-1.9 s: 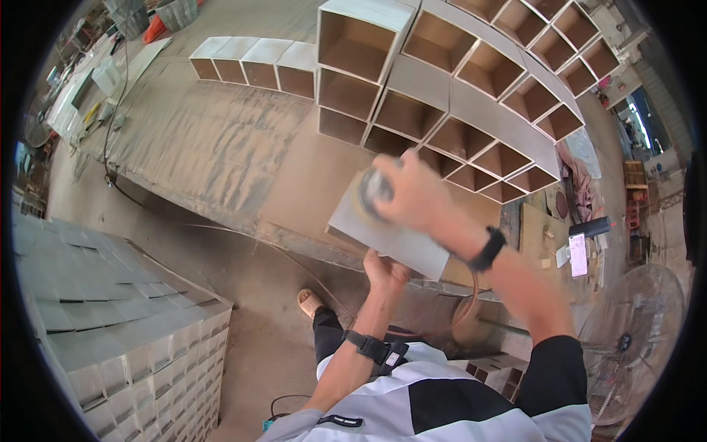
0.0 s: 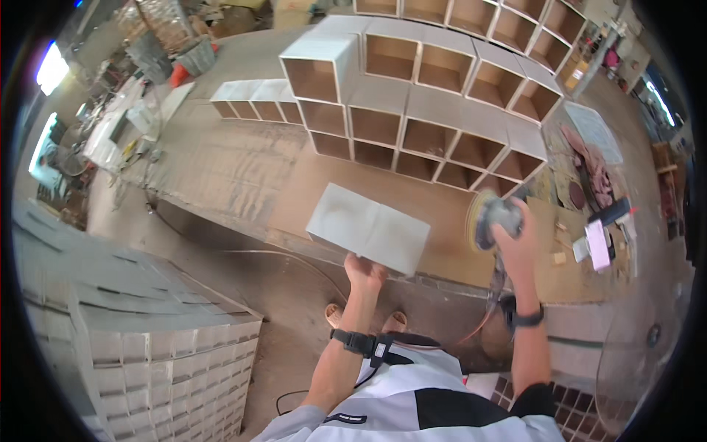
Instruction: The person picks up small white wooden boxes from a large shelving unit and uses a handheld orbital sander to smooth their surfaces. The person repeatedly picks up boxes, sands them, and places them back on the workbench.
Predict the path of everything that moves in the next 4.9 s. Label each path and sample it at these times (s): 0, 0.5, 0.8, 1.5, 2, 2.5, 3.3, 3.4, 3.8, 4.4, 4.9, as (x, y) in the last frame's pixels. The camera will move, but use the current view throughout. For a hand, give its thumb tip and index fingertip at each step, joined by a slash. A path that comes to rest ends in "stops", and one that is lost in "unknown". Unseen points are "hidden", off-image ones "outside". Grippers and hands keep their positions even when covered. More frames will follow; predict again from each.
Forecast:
handheld orbital sander: (494, 222) (534, 260) (531, 249) (535, 254) (539, 252) (512, 278) (495, 323) (492, 323) (484, 308) (537, 295) (550, 325)
pair of white wooden boxes: (368, 230) (298, 220) (307, 238) (284, 230) (213, 190) (244, 80) (274, 66) (275, 67) (269, 73) stops
left hand: (353, 239)/(365, 227) (292, 247)/(297, 242) (305, 269)/(302, 260) (270, 246)/(286, 228) (210, 213)/(206, 202) (255, 109)/(256, 107) (289, 87)/(285, 88) (290, 88)/(286, 89) (278, 97)/(267, 90) (491, 181)/(473, 153) (498, 162)/(485, 166)
right hand: (493, 221)/(507, 194) (545, 274)/(536, 259) (543, 265)/(531, 247) (547, 264)/(536, 258) (549, 266)/(539, 254) (517, 294)/(511, 279) (498, 343)/(495, 325) (496, 341)/(493, 324) (495, 331)/(482, 311) (550, 310)/(538, 296) (561, 336)/(552, 322)

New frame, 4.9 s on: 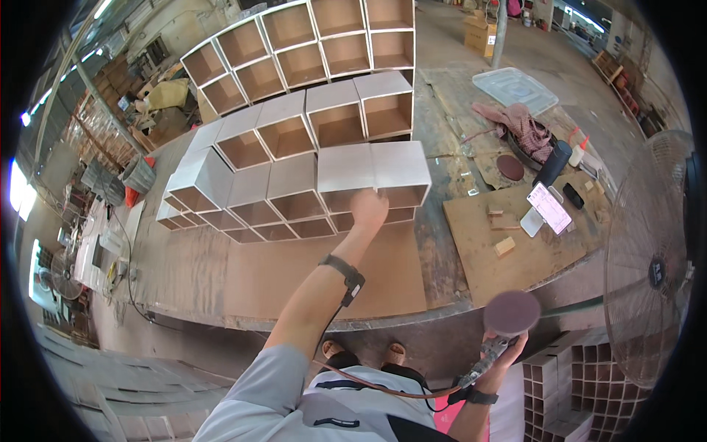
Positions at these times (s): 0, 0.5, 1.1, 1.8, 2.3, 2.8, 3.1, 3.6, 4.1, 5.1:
handheld orbital sander: (509, 319) (498, 264) (293, 305) (310, 303) (345, 300) (352, 267) (383, 246) (438, 289) (403, 268) (273, 276)
small white wooden box: (347, 177) (310, 299) (316, 299) (322, 300) (319, 298) (320, 296) (321, 293) (321, 264) (342, 292) (359, 287)
small white wooden box: (402, 173) (360, 287) (365, 284) (369, 284) (367, 283) (371, 287) (373, 284) (325, 300) (296, 276) (317, 278)
left hand: (384, 189)/(377, 198) (351, 312)/(348, 305) (367, 307)/(355, 290) (366, 309)/(363, 296) (358, 308)/(355, 297) (363, 311)/(356, 295) (362, 311)/(356, 311) (316, 292)/(318, 279) (314, 302)/(329, 299) (345, 307)/(339, 294)
right hand: (527, 326)/(512, 316) (519, 265)/(504, 259) (303, 314)/(285, 288) (317, 301)/(310, 279) (353, 291)/(349, 267) (350, 279)/(350, 258) (375, 243)/(378, 221) (436, 290)/(459, 268) (408, 272)/(426, 241) (278, 275)/(274, 258)

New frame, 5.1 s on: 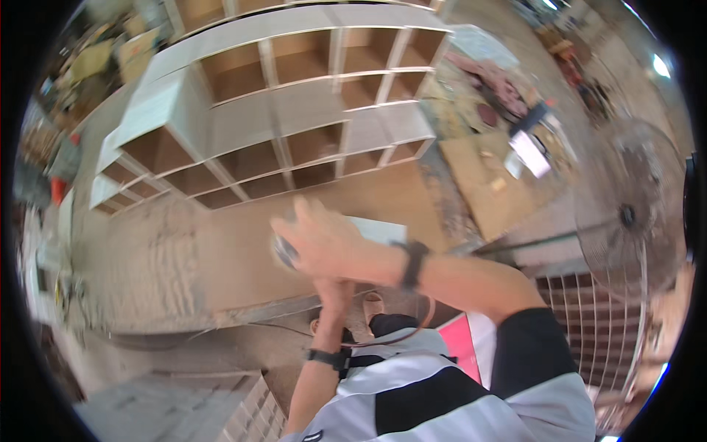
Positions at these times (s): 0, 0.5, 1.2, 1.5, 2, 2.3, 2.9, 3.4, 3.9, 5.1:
handheld orbital sander: (289, 245) (336, 260) (381, 226) (385, 235) (489, 227) (496, 240) (498, 238) (503, 237) (486, 200) (287, 269)
small white wooden box: (376, 239) (369, 243) (371, 248) (368, 246) (370, 248) (370, 248) (375, 245) (352, 236) (358, 236) (375, 235)
small white wooden box: (318, 236) (304, 239) (311, 237) (309, 235) (294, 241) (293, 242) (293, 241) (293, 241) (298, 236) (312, 243)
left hand: (356, 265)/(346, 251) (343, 259)/(338, 248) (346, 267)/(339, 252) (341, 265)/(336, 252) (307, 262)/(296, 243) (285, 256)/(282, 246) (407, 262)/(396, 248) (384, 255)/(378, 244) (341, 263)/(325, 242) (366, 260)/(350, 243)
right hand: (296, 243)/(287, 221) (340, 256)/(334, 230) (374, 255)/(368, 226) (390, 238)/(386, 208) (506, 231)/(501, 221) (513, 247)/(497, 243) (512, 242)/(500, 236) (518, 240)/(505, 234) (510, 193)/(497, 178) (293, 275)/(284, 253)

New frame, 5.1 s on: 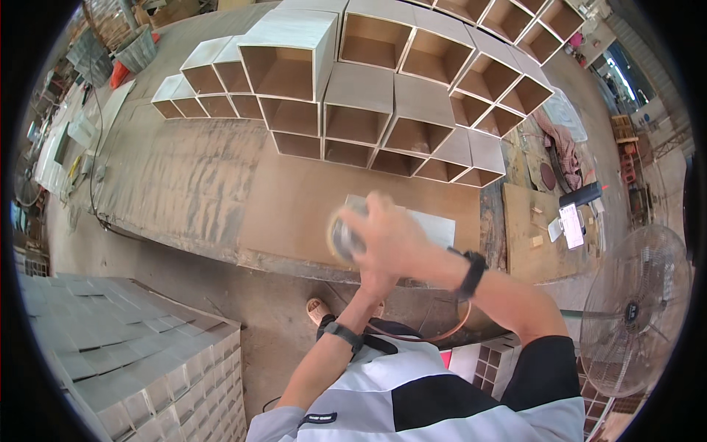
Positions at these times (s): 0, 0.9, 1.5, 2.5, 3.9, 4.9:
handheld orbital sander: (349, 234) (421, 257) (483, 218) (509, 254) (347, 222) (425, 219)
small white wooden box: (425, 238) (426, 239) (419, 239) (343, 209) (359, 215) (346, 212)
small white wooden box: (366, 223) (367, 231) (362, 225) (388, 238) (414, 242) (391, 248)
left hand: (406, 258)/(398, 237) (403, 257)/(399, 235) (390, 258)/(389, 244) (353, 239)/(367, 231) (377, 260)/(377, 247) (367, 254)/(366, 243)
right hand: (352, 241)/(353, 218) (429, 257)/(429, 232) (488, 216)/(503, 195) (510, 258)/(529, 238) (354, 230)/(356, 210) (415, 229)/(423, 211)

